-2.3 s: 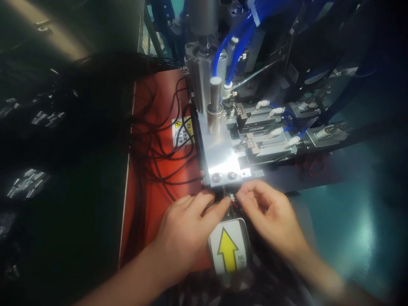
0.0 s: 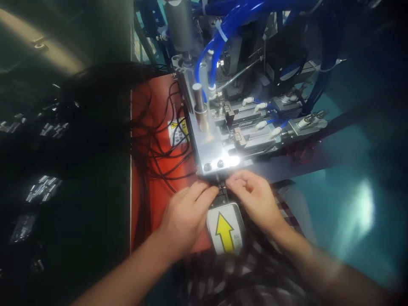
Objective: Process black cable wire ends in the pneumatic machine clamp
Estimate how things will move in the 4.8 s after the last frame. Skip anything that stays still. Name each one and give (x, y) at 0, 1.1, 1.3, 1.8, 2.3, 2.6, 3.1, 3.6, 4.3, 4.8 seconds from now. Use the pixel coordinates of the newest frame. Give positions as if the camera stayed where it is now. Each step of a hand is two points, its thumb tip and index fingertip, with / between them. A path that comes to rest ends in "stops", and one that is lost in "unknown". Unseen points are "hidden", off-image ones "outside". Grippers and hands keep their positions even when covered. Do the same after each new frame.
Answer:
right hand: (226, 180)/(229, 187) (230, 194)/(231, 200) (235, 192)/(234, 196) (232, 187)/(235, 193) (230, 178)/(236, 194) (232, 181)/(234, 192) stops

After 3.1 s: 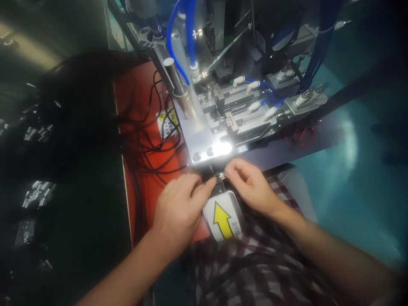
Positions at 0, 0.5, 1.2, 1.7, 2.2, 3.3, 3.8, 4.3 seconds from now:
black cable: (218, 178) (217, 178) (219, 178) (218, 177) (217, 177) (209, 182) (184, 193) (188, 194)
left hand: (202, 190)/(213, 180) (200, 190)/(213, 180) (200, 190)/(214, 181) (201, 190)/(214, 181) (199, 191)/(212, 181) (196, 185)/(198, 188) (149, 198)/(162, 197) (155, 216)/(176, 192)

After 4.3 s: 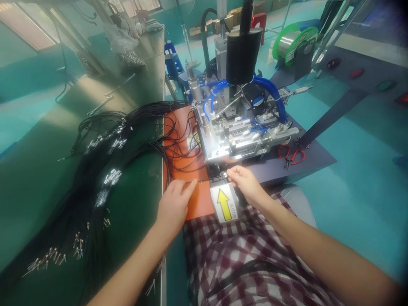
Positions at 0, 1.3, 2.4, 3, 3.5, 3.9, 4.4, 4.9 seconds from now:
black cable: (203, 181) (203, 181) (198, 168) stops
black cable: hidden hidden hidden hidden (166, 213) (179, 204) (178, 216) (193, 203)
left hand: (181, 193)/(195, 181) (187, 194)/(198, 182) (184, 181)/(193, 170) (194, 171)/(193, 166) (195, 168)/(194, 162) (195, 169)/(195, 163) (196, 169)/(195, 163) (197, 167)/(197, 161)
right hand: (224, 169)/(232, 178) (250, 205)/(252, 207) (240, 239)/(243, 240) (213, 269)/(212, 276) (174, 237)/(170, 241) (195, 231)/(187, 237) (224, 264)/(203, 283) (236, 243)/(219, 256)

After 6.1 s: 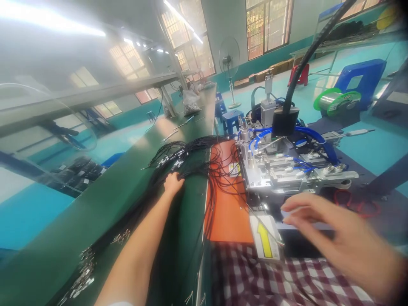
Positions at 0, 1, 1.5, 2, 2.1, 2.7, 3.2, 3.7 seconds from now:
bundle of black cables with silver connectors: (175, 178) (167, 184) (161, 187) (161, 186) (162, 188) (162, 188) (159, 188) (138, 200)
right hand: (281, 218)/(278, 212) (237, 189)/(228, 187) unknown

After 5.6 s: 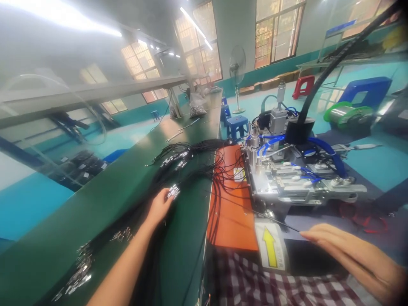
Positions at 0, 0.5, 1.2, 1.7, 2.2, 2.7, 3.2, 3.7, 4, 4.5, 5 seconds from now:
black cable: hidden (221, 183) hidden hidden hidden hidden hidden (213, 200) (222, 212) (217, 213) (225, 217)
bundle of black cables with silver connectors: (173, 192) (173, 191) (174, 190) (173, 193) (173, 195) (171, 200) (168, 202) (172, 198) (171, 191) stops
left hand: (174, 194)/(173, 190) (177, 190)/(175, 187) (176, 188)/(179, 188) (177, 190)/(177, 188) (187, 190)/(192, 196) (173, 236)/(174, 244) (179, 186)/(182, 187) (200, 209)/(195, 210) (199, 181)/(199, 175) (198, 174)/(198, 169) (204, 178)/(202, 171)

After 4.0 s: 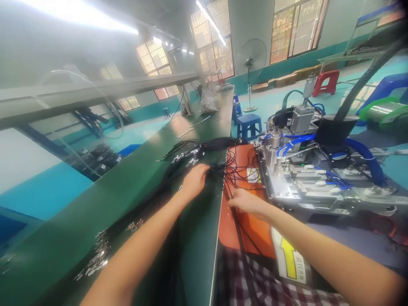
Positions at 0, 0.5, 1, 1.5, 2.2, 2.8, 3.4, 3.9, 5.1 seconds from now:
black cable: (234, 212) (230, 214) (238, 219) (239, 218) (261, 235) (254, 222) (249, 214) (246, 212) (251, 211)
bundle of black cables with silver connectors: (182, 187) (185, 193) (183, 190) (189, 189) stops
left hand: (210, 179)/(211, 173) (210, 173)/(209, 167) (215, 177)/(213, 169) (208, 178)/(204, 173) (235, 228)/(251, 222) (296, 242)/(306, 237) (299, 237)/(300, 244) (299, 232)/(304, 243) (301, 223)/(300, 226)
right hand: (223, 202)/(227, 205) (230, 214)/(232, 213) (236, 218)/(237, 219) (240, 223)/(238, 222) (297, 281)/(287, 289) (302, 243)/(301, 234) (307, 235)/(309, 244) (307, 236)/(307, 242) (302, 231)/(304, 240)

